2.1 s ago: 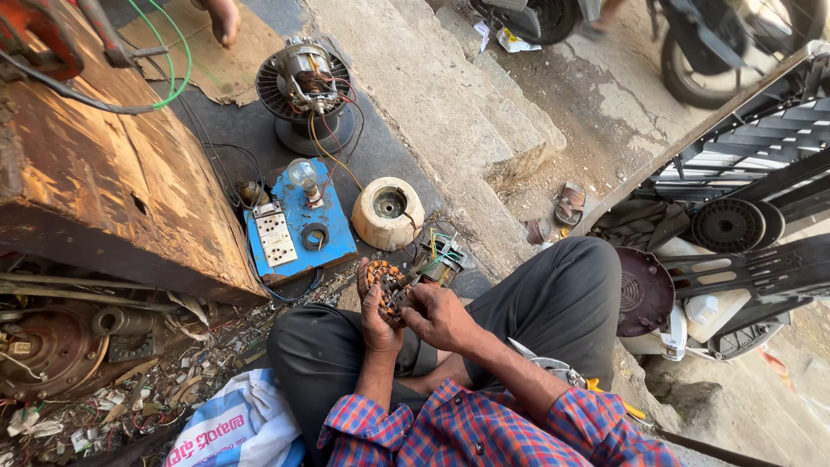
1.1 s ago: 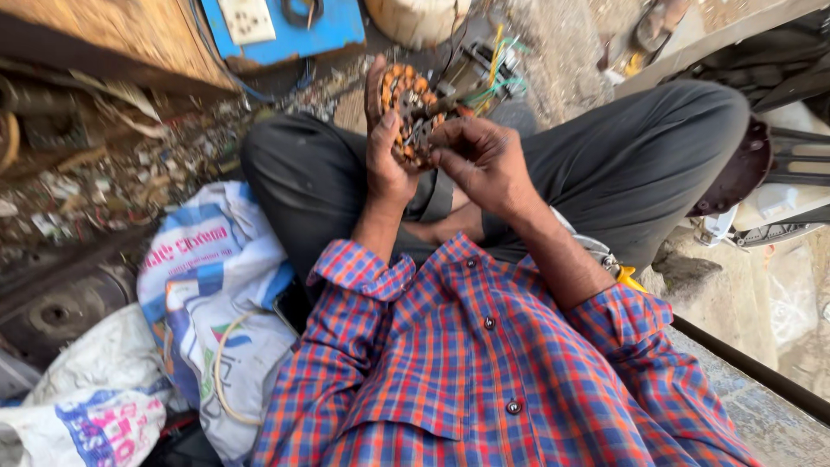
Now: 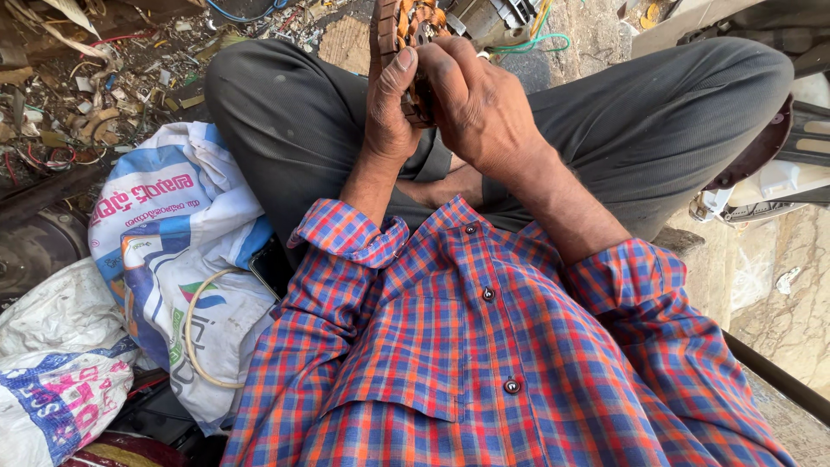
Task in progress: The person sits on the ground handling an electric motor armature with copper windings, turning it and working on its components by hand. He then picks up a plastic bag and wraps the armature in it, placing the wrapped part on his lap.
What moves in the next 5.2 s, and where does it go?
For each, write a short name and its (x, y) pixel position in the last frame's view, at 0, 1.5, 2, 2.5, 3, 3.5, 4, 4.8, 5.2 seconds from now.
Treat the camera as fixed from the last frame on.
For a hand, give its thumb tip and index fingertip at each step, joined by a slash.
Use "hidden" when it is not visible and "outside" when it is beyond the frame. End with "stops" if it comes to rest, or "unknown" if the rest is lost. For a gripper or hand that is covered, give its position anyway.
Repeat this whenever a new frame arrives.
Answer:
round motor armature with copper windings and shaft: (415, 54) (464, 42) (450, 52) (452, 44) (464, 30) (478, 40) (479, 45) (457, 42) (450, 44)
left hand: (405, 56)/(429, 25) (441, 53)/outside (392, 40)/(429, 9) (427, 59)/(451, 27) (480, 73)/outside (450, 62)/(452, 11) (428, 63)/(450, 33) (412, 61)/(435, 34) (411, 64)/(443, 35)
right hand: (428, 96)/(421, 53) (493, 38)/(506, 18) (527, 73)/(544, 57) (488, 74)/(483, 59) (487, 62)/(484, 72) (521, 70)/(511, 56) (507, 98)/(502, 94) (495, 92)/(495, 63) (464, 98)/(472, 84)

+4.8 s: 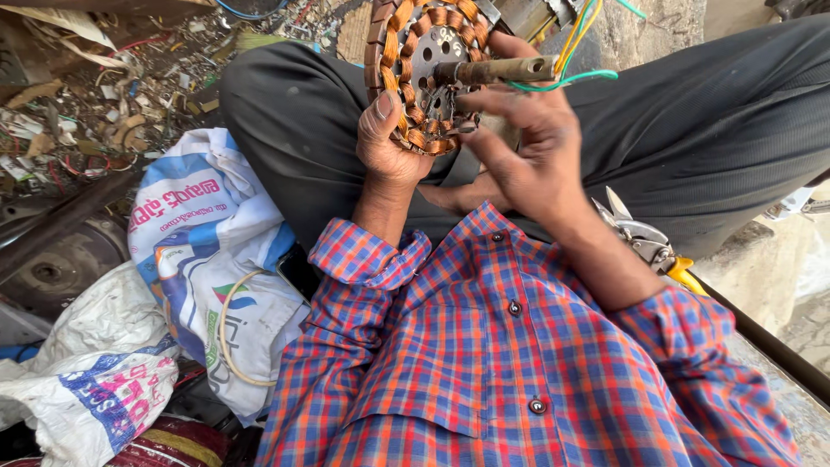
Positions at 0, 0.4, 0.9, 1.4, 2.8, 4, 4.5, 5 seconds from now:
round motor armature with copper windings and shaft: (431, 73) (421, 79) (435, 84) (446, 77) (435, 83) (436, 92) stops
left hand: (383, 94)/(413, 54) (380, 100)/(420, 56) (410, 112)/(431, 57) (466, 137)/(429, 25) (414, 118)/(410, 46) (406, 117)/(421, 59) (404, 108)/(437, 71) (408, 103)/(444, 75)
right hand: (471, 135)/(469, 104) (434, 144)/(444, 129) (456, 131)/(460, 130) (489, 110)/(476, 91) (467, 144)/(465, 150) (456, 144)/(469, 129) (452, 138)/(466, 124) (465, 139)/(477, 126)

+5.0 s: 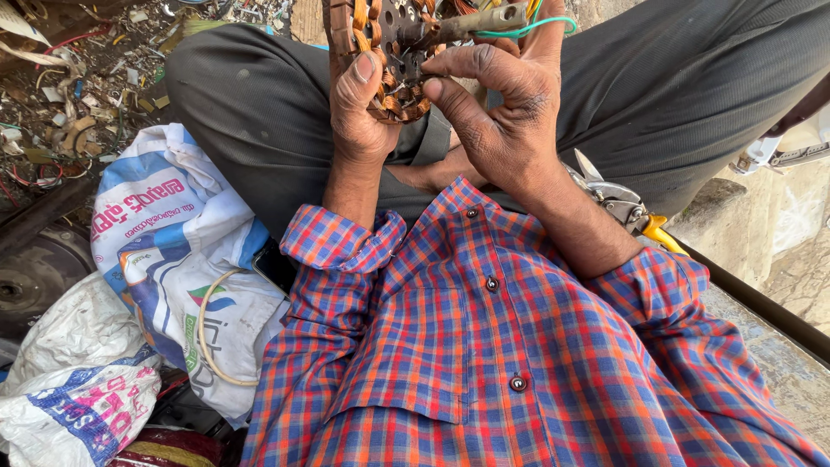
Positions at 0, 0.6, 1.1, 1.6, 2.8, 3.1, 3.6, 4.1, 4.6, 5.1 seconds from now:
round motor armature with copper windings and shaft: (389, 42) (393, 41) (386, 45) (381, 48) (370, 40) (368, 45) (372, 44) (370, 45) stops
left hand: (364, 59)/(401, 30) (360, 61)/(391, 18) (301, 33)/outside (311, 45)/(370, 4) (326, 46)/(362, 1) (349, 65)/outside (368, 65)/outside (368, 65)/outside (381, 67)/outside (385, 66)/outside
right hand: (423, 85)/(433, 70) (419, 77)/(426, 60) (474, 78)/(487, 40) (411, 97)/(414, 66) (536, 15)/(536, 8) (460, 97)/(461, 74) (419, 120)/(419, 103) (425, 102)/(426, 99) (410, 99)/(403, 71) (399, 103)/(404, 91)

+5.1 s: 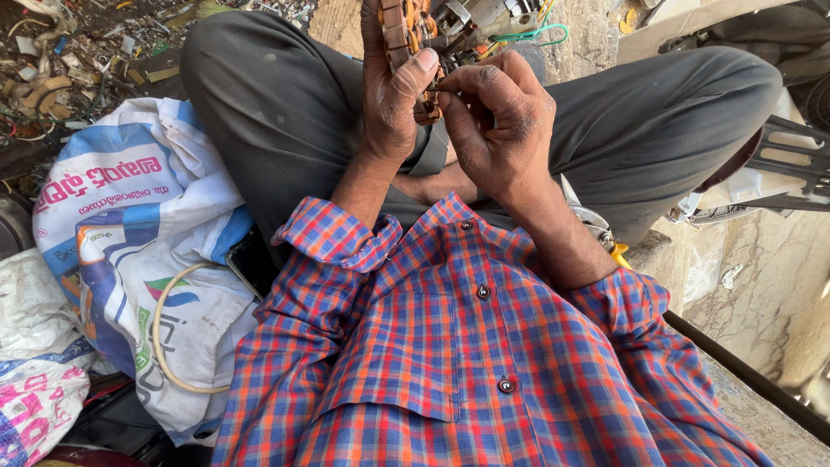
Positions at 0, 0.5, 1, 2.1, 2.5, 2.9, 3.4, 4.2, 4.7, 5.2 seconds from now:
round motor armature with copper windings and shaft: (412, 47) (415, 41) (417, 32) (419, 45) (421, 46) (425, 48) (425, 55) (430, 56) stops
left hand: (423, 68)/outside (431, 70)/outside (440, 61)/outside (376, 55)/(418, 38) (400, 67)/(427, 42) (396, 60)/(431, 34) (347, 50)/(406, 8) (403, 61)/(429, 63) (408, 62)/(440, 52) (413, 62)/(444, 44)
right hand: (440, 98)/(448, 87) (438, 92)/(443, 83) (457, 85)/(467, 82) (431, 99)/(439, 82) (446, 86)/(452, 81) (473, 76)/(476, 78) (477, 99)/(481, 84) (449, 111)/(456, 82) (463, 97)/(469, 69) (462, 81)/(457, 57)

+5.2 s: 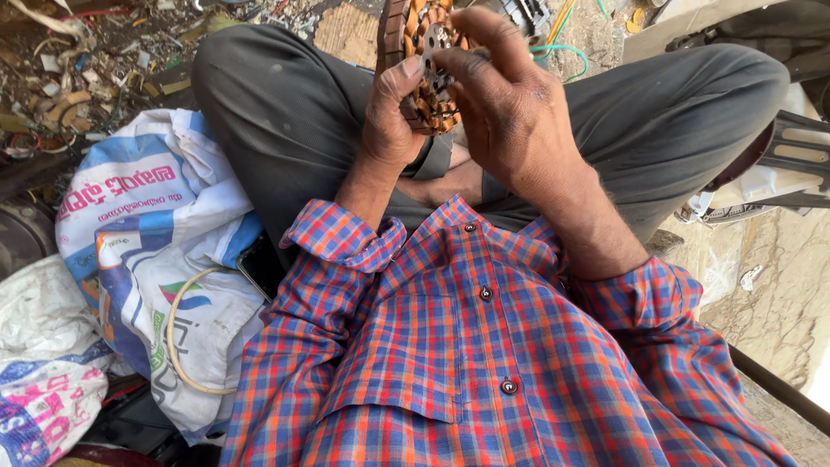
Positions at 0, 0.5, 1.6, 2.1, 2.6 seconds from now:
round motor armature with copper windings and shaft: (424, 54) (430, 58) outside outside outside
left hand: (408, 66)/(440, 47) (410, 66)/(438, 43) outside outside outside
right hand: (454, 83)/(447, 59) (474, 81)/(470, 68) outside unknown

